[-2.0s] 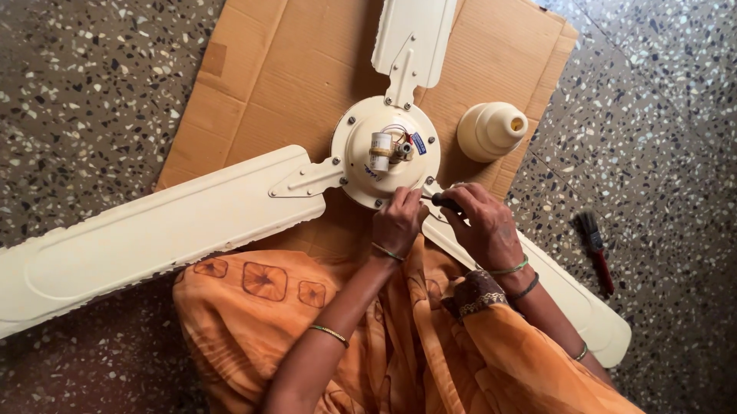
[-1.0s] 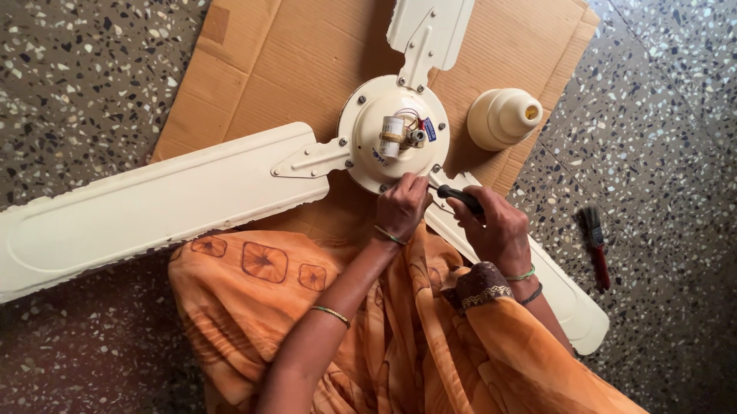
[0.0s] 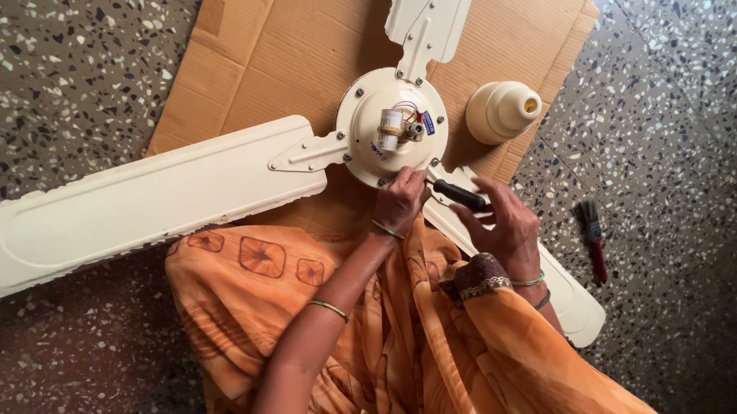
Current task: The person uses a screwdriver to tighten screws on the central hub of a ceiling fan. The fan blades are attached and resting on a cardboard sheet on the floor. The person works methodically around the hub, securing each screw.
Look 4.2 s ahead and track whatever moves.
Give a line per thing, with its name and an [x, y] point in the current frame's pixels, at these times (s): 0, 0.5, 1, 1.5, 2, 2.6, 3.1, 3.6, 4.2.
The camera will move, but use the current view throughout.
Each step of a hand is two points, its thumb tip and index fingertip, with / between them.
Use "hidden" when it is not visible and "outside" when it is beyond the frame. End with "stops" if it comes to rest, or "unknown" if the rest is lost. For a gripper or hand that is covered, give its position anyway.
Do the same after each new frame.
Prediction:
right hand: [459, 203]/[473, 186] [455, 207]/[468, 193] [452, 214]/[471, 188] [453, 209]/[468, 199] [454, 218]/[469, 191] [451, 219]/[468, 192] [455, 211]/[468, 197] [452, 219]/[466, 196] [447, 223]/[465, 191]

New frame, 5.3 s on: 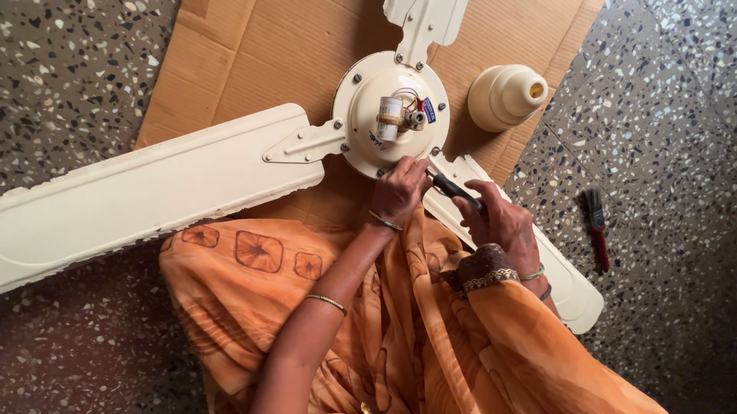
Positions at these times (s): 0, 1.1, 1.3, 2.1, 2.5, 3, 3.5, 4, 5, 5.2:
black-handled screwdriver: [448, 186] [464, 181] [464, 178] [463, 189] stops
left hand: [423, 172]/[426, 159] [432, 160]/[437, 150] stops
right hand: [456, 205]/[469, 181] [472, 201]/[486, 181] [473, 209]/[489, 182] [466, 211]/[488, 191] [473, 216]/[491, 189] [462, 207]/[483, 192] [468, 217]/[485, 186] [462, 207]/[484, 185] [468, 209]/[488, 183] [468, 204]/[487, 188]

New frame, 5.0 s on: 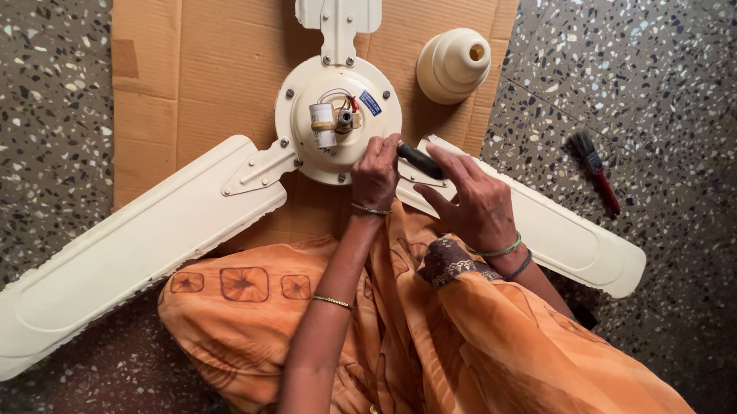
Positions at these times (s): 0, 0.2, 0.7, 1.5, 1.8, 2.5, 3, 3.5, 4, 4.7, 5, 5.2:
black-handled screwdriver: [416, 159] [417, 161] [417, 160] [419, 162] [420, 162] [420, 161] [418, 160] [394, 167] [299, 173] [291, 158] [295, 155] [273, 166]
left hand: [392, 148]/[396, 132] [392, 147]/[396, 133] [394, 147]/[397, 132] [396, 148]/[400, 132] [397, 149]/[401, 133] [398, 149]/[401, 131] [398, 148]/[400, 132] [362, 166]/[368, 141] [296, 170]/[293, 156] [296, 160]/[293, 149] [294, 149]/[297, 145] [287, 156]/[282, 143]
right hand: [423, 185]/[431, 154] [422, 180]/[434, 158] [422, 191]/[432, 157] [422, 181]/[440, 160] [423, 182]/[441, 167] [423, 182]/[442, 164] [427, 191]/[436, 154] [402, 194]/[406, 171] [301, 197]/[289, 182] [288, 180]/[281, 157] [285, 175]/[287, 154] [288, 179]/[273, 159]

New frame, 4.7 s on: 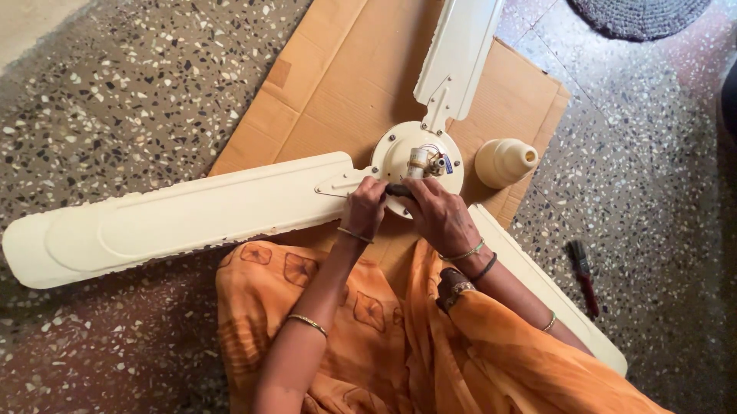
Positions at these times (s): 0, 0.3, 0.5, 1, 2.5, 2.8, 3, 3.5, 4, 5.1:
black-handled screwdriver: [396, 190] [397, 189] [400, 188] [399, 188] [389, 183] [383, 185] [385, 188] [377, 192] [373, 200] [384, 207]
left hand: [385, 194]/[388, 185] [385, 186]/[388, 184] [374, 189]/[376, 178] [377, 191]/[379, 179] [359, 175]/[359, 158] [361, 172]/[361, 161] [357, 179]/[358, 167] [355, 177]/[356, 166] [352, 186]/[356, 176] [357, 188]/[358, 186]
right hand: [403, 202]/[406, 184] [401, 198]/[409, 185] [406, 201]/[404, 183] [409, 200]/[405, 182] [404, 191]/[398, 177] [377, 192]/[395, 191] [376, 187]/[399, 189] [394, 194]/[388, 190] [389, 206]/[391, 206] [387, 215]/[401, 209]

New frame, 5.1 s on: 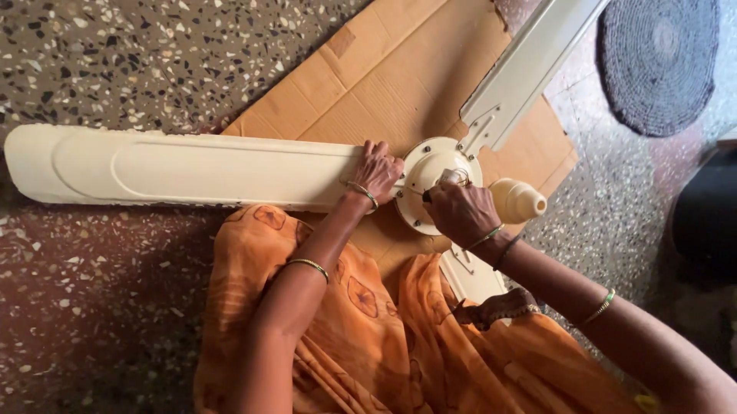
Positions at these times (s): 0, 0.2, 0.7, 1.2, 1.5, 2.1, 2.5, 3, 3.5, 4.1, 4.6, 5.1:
black-handled screwdriver: [426, 197] [426, 189] [422, 184] [419, 181] [415, 177] [416, 176] [437, 172] [528, 247] [520, 257] [521, 248] [508, 241] [487, 229]
left hand: [386, 173]/[389, 171] [383, 180]/[387, 175] [385, 178]/[387, 176] [383, 181]/[389, 175] [390, 178]/[392, 170] [390, 171]/[392, 167] [399, 177]/[401, 164] [403, 178]/[409, 161] [410, 187]/[421, 164] [405, 186]/[422, 161] [442, 246]/[424, 247] [454, 247]/[458, 240]
right hand: [428, 206]/[442, 204] [425, 199]/[440, 195] [423, 194]/[436, 188] [428, 180]/[435, 181] [426, 183]/[431, 186] [421, 180]/[431, 184] [437, 176]/[451, 175] [523, 254]/[527, 250] [515, 260]/[519, 263] [518, 253]/[523, 255] [507, 246]/[514, 252] [489, 232]/[498, 243]

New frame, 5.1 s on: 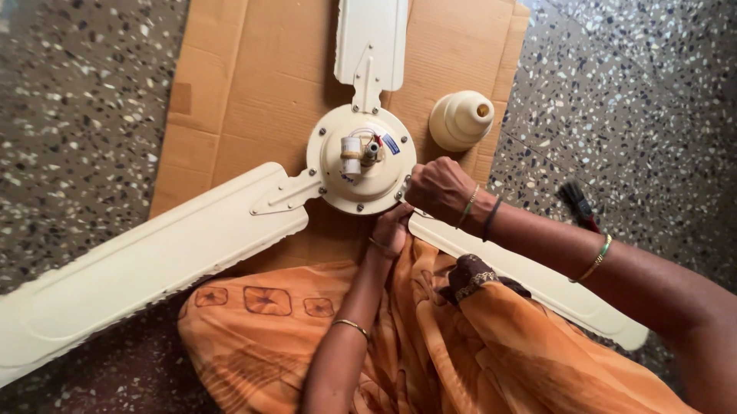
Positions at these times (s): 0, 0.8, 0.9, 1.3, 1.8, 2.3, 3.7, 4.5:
black-handled screwdriver: [412, 181] [419, 182] [419, 182] [407, 184] [418, 184] [414, 194] [410, 198] [431, 175]
left hand: [410, 206]/[413, 194] [415, 207]/[418, 199] [415, 204]/[419, 202] [413, 207]/[413, 194] [413, 204]/[413, 180] [410, 202]/[407, 174] [415, 201]/[415, 181] [416, 211]/[409, 203]
right hand: [416, 182]/[431, 187] [413, 185]/[437, 194] [415, 187]/[441, 196] [415, 191]/[409, 180] [423, 190]/[428, 180] [409, 205]/[409, 181] [412, 204]/[416, 182] [427, 184]/[441, 171]

